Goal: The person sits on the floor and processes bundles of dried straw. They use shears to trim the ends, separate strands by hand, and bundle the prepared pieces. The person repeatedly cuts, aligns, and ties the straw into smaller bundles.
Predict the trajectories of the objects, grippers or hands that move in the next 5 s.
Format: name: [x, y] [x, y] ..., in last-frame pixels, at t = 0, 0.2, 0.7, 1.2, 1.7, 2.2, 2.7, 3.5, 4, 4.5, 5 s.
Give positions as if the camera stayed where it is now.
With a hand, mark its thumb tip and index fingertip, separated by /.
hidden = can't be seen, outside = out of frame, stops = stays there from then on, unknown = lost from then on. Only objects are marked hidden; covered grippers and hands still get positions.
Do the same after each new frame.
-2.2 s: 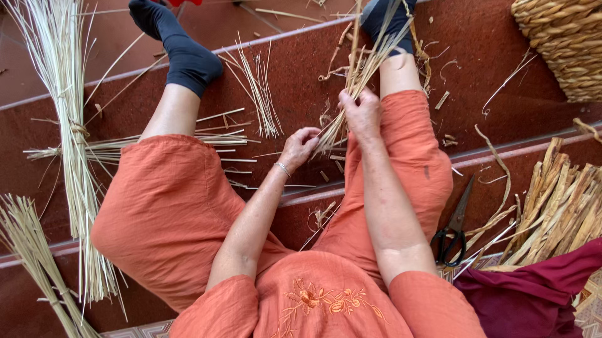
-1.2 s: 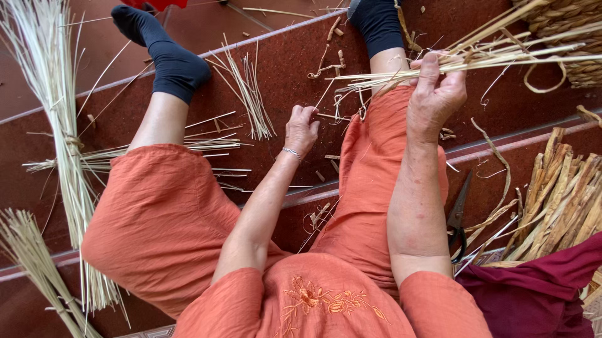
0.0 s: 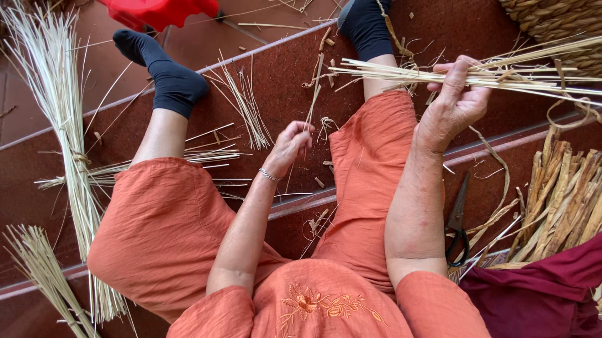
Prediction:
loose bundle of dried straw: [461, 78] [467, 79] [480, 80] [472, 85] [329, 105] [324, 112] stops
few thin straw strands: [313, 103] [331, 85] [359, 74] [281, 89] [280, 101] [273, 106] [273, 109] [300, 123] [311, 124] [269, 117] [266, 108]
black-handled shears: [456, 225] [456, 225] [456, 225] [456, 225] [456, 225] [456, 225] [450, 225] [412, 136] [437, 140] [470, 223] [454, 229]
left hand: [315, 125]/[321, 122] [340, 89]/[343, 84] [366, 81]/[362, 84] [290, 106]/[291, 105] [281, 126]/[285, 123] [281, 130]/[284, 125] [282, 128]/[286, 120] [299, 152]/[304, 145] [306, 151]/[311, 147] [286, 130]/[288, 118] [285, 116]/[292, 116]
right hand: [464, 61]/[461, 55] [471, 61]/[465, 57] [496, 65]/[488, 62] [463, 61]/[463, 58] [317, 85]/[344, 73] [441, 218]/[460, 208] [439, 244]/[461, 233] [410, 153]/[413, 115] [446, 155]/[415, 136] [452, 219]/[477, 219] [451, 231]/[466, 225]

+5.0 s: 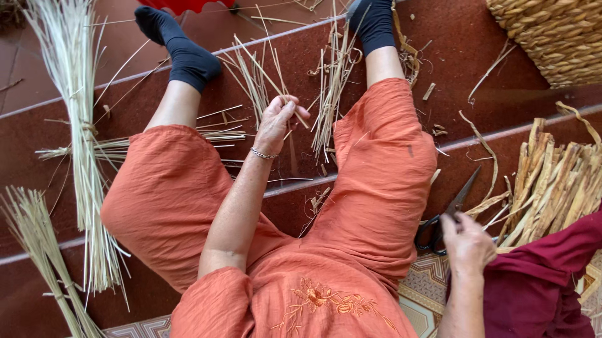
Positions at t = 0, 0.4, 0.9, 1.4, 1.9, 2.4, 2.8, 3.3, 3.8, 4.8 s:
few thin straw strands: [277, 84] [264, 77] [300, 89] [407, 61] [399, 57] [376, 58] [364, 60] [315, 83] [318, 83] [333, 68]
left hand: [295, 93]/[301, 94] [284, 84]/[290, 77] [311, 120]/[321, 123] [307, 105]/[306, 105] [335, 108]/[325, 111] [317, 121]/[313, 124] [321, 124]/[318, 126] [323, 102]/[323, 101] [322, 88]/[321, 90] [331, 90]/[335, 80]
right hand: [443, 217]/[458, 211] [344, 140]/[321, 140] [327, 113]/[313, 112] [397, 69]/[388, 70] [392, 73]/[383, 73] [369, 73]/[361, 73] [357, 75]/[349, 77] [331, 97]/[323, 96] [316, 109]/[318, 110] [320, 98]/[317, 99]

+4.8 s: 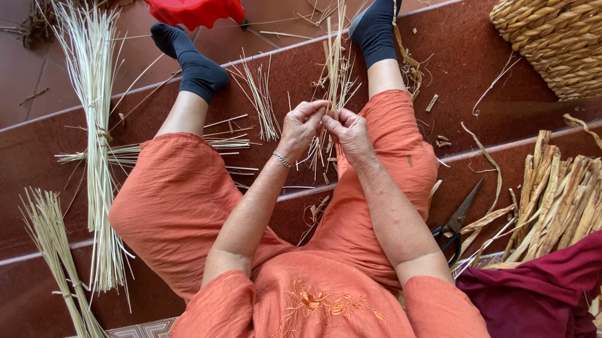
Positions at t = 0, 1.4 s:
few thin straw strands: [333, 80] [393, 69]
left hand: [331, 100]/[335, 91] [303, 100]/[308, 101]
right hand: [321, 108]/[318, 109] [365, 88]/[359, 84]

